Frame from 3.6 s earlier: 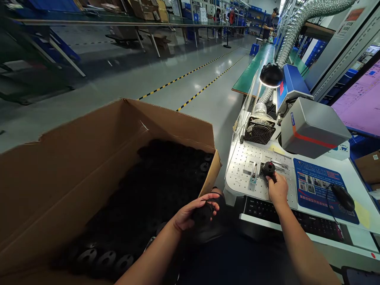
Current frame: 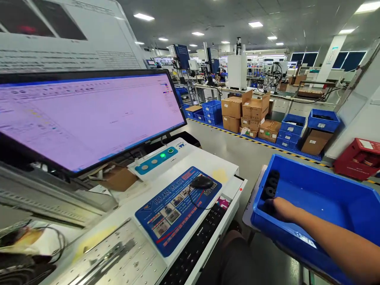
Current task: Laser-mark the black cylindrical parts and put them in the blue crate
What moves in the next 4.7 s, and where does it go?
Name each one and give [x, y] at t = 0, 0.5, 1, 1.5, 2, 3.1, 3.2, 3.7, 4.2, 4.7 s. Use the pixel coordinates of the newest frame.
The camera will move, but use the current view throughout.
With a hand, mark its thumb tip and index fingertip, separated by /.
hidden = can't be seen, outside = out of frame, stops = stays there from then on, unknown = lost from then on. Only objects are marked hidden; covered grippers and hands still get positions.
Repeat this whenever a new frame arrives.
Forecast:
right hand: [273, 216]/[267, 210] [274, 214]/[266, 205] outside/[227, 268] outside outside outside outside outside outside outside

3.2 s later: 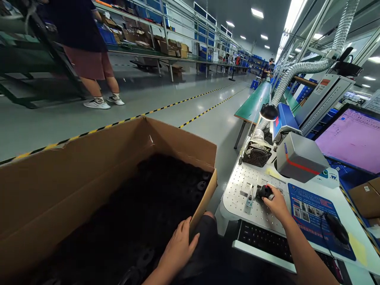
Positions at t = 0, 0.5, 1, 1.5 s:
right hand: [265, 198]/[266, 185] [263, 195]/[271, 185] [263, 198]/[265, 194] [270, 203]/[276, 196]

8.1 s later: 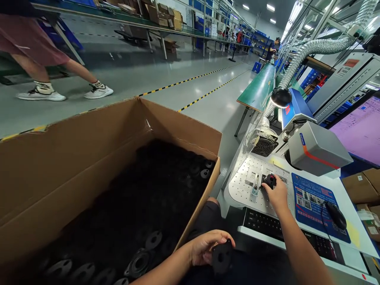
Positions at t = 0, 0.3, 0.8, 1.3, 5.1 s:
black cylindrical part: [221, 257] [221, 257] [222, 257] hidden [245, 269]
right hand: [265, 183]/[275, 175] [267, 186]/[277, 180] [267, 186]/[272, 180] [280, 232]/[277, 229] outside/[243, 254]

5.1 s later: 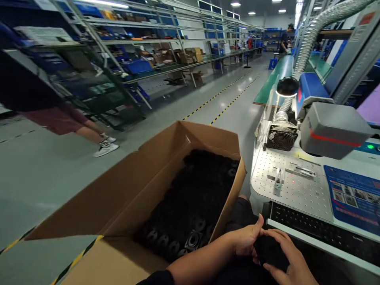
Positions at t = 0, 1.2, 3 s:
black cylindrical part: [269, 250] [292, 173] [294, 172]
left hand: [261, 213]/[276, 250] [218, 181]/[217, 177] unknown
right hand: [271, 264]/[266, 236] [288, 176]/[295, 168] [311, 234]/[306, 222]

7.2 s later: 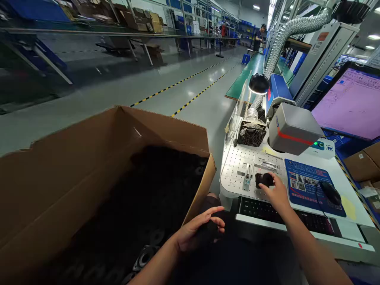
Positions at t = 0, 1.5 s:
black cylindrical part: [264, 180] [259, 171]
black cylindrical part: [206, 233] [188, 232]
left hand: [212, 215]/[223, 210] [194, 212]/[211, 211]
right hand: [261, 184]/[267, 174] [258, 176]/[266, 168]

